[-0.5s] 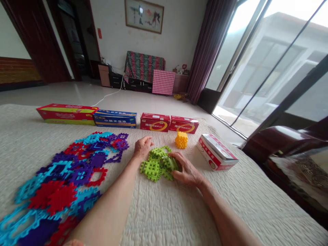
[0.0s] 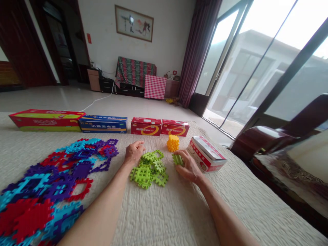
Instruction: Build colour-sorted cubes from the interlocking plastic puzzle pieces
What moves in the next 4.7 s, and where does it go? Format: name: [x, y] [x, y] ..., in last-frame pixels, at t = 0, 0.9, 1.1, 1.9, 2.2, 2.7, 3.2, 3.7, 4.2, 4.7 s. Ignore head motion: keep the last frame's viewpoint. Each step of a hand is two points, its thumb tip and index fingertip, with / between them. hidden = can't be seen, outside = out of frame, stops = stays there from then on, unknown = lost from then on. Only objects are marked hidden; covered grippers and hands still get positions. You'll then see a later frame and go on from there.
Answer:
green puzzle piece with round hole: [158, 154] [157, 155] [154, 154] [175, 175] [177, 172] [176, 161] [178, 159] [178, 159] hidden hidden
green lattice puzzle piece: hidden hidden hidden hidden hidden hidden [158, 168] [158, 168] [175, 156] [177, 160]
right hand: [180, 167]/[173, 156] [164, 158]/[158, 157] [163, 155]/[158, 155] [179, 180]/[177, 173] [181, 178]/[175, 170] [183, 165]/[176, 158] [168, 173]/[156, 162] [165, 172]/[157, 164] [178, 162]/[173, 151] [180, 163]/[172, 152]

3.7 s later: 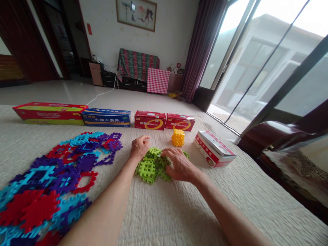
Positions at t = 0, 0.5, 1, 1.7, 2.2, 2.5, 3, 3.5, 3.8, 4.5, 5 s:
green lattice puzzle piece: [164, 163] [182, 151] [185, 155] [185, 155] [185, 155] [185, 155] hidden hidden hidden hidden hidden
green lattice puzzle piece: hidden hidden hidden [158, 154] [159, 155] [164, 155] [182, 154] stops
green square puzzle piece: hidden hidden hidden hidden hidden hidden hidden hidden [159, 166] [158, 169] [159, 158]
left hand: [147, 142]/[150, 139] [147, 142]/[150, 139] [148, 141]/[151, 139] [155, 144]/[157, 142] [155, 144]/[158, 143] [155, 144]/[158, 142] [155, 144]/[157, 142] [152, 141]/[154, 140] stops
right hand: [170, 167]/[162, 159] [184, 158]/[178, 146] [186, 158]/[177, 147] [162, 157]/[162, 154] [159, 157]/[162, 155] [166, 159]/[164, 152] [188, 158]/[181, 147] [162, 173]/[154, 161] [160, 173]/[154, 165] [158, 175]/[153, 165] [163, 158]/[159, 155]

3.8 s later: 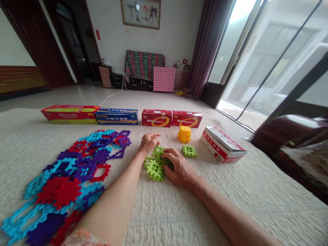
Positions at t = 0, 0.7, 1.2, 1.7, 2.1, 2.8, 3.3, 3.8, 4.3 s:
green square puzzle piece: [166, 161] [165, 163] [166, 152] [166, 162] [164, 162] [165, 163] [186, 148] [185, 150] [187, 150]
left hand: [160, 137]/[161, 136] [159, 137]/[160, 135] [159, 137]/[160, 135] [158, 137]/[160, 135] [156, 137]/[157, 134] [152, 151]/[157, 148] [151, 151]/[158, 149] [150, 150]/[157, 148] [152, 151]/[157, 146]
right hand: [166, 167]/[161, 159] [164, 169]/[160, 159] [169, 153]/[166, 150] [167, 166]/[161, 152] [165, 169]/[160, 154] [163, 167]/[162, 156] [188, 152]/[185, 141] [185, 153]/[181, 144] [164, 163]/[161, 155]

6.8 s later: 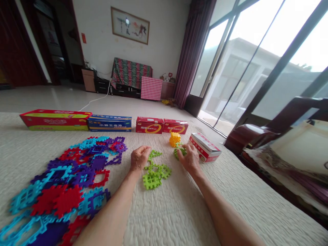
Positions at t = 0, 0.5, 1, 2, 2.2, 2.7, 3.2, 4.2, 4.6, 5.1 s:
green square puzzle piece: [165, 172] [165, 172] [165, 172] [165, 172] [165, 170] [165, 168] [180, 148] stops
green open-frame puzzle piece: hidden hidden hidden hidden hidden hidden [153, 166] [159, 159] [162, 166] [163, 167]
left hand: [149, 149]/[151, 150] [147, 148]/[149, 148] [150, 160]/[152, 157] [149, 164]/[152, 161] [149, 164]/[152, 161] [149, 164]/[153, 161] [145, 161]/[149, 158] stops
right hand: [179, 150]/[182, 147] [170, 158]/[167, 153] [171, 177]/[168, 165] [170, 176]/[168, 162] [163, 174]/[167, 165] [163, 172]/[167, 165] [181, 149]/[183, 142] [164, 159]/[163, 153] [169, 169]/[160, 158] [165, 174]/[159, 160]

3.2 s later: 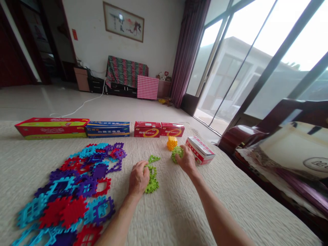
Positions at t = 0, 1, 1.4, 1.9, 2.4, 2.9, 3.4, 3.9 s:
green open-frame puzzle piece: [152, 172] [158, 164] [160, 171] [161, 172] [163, 174] [163, 174] [177, 152] [176, 154]
left hand: [145, 167]/[148, 163] [142, 169]/[147, 164] [143, 168]/[148, 164] [143, 168]/[148, 164] [143, 169]/[148, 164] [143, 168]/[148, 165] [143, 168]/[148, 165] [138, 167]/[143, 160]
right hand: [178, 154]/[180, 146] [163, 165]/[161, 159] [168, 174]/[159, 164] [163, 179]/[158, 165] [167, 179]/[159, 167] [166, 180]/[162, 171] [183, 156]/[175, 148] [154, 172]/[151, 167]

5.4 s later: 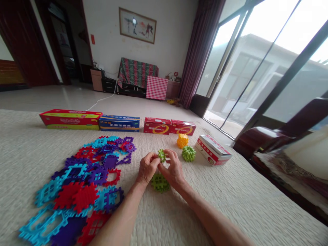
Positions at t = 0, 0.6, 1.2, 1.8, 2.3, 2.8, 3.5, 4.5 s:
green square puzzle piece: [161, 156] [189, 151] [189, 150] [189, 150] [189, 150] [189, 150] hidden hidden
green window puzzle piece: [160, 182] [160, 182] [160, 182] [163, 167] [164, 161] [166, 161] [189, 148] [188, 149]
left hand: [159, 159]/[159, 160] [159, 157]/[159, 155] [147, 153]/[147, 151] [156, 155]/[157, 155] [161, 158]/[161, 155] [160, 156]/[160, 153] [153, 154]/[153, 152] [146, 155]/[148, 150]
right hand: [161, 164]/[163, 153] [188, 151]/[190, 144] [170, 172]/[165, 164] [169, 174]/[164, 160] [171, 170]/[166, 157] [169, 170]/[167, 161] [192, 146]/[193, 142] [164, 186]/[157, 182]

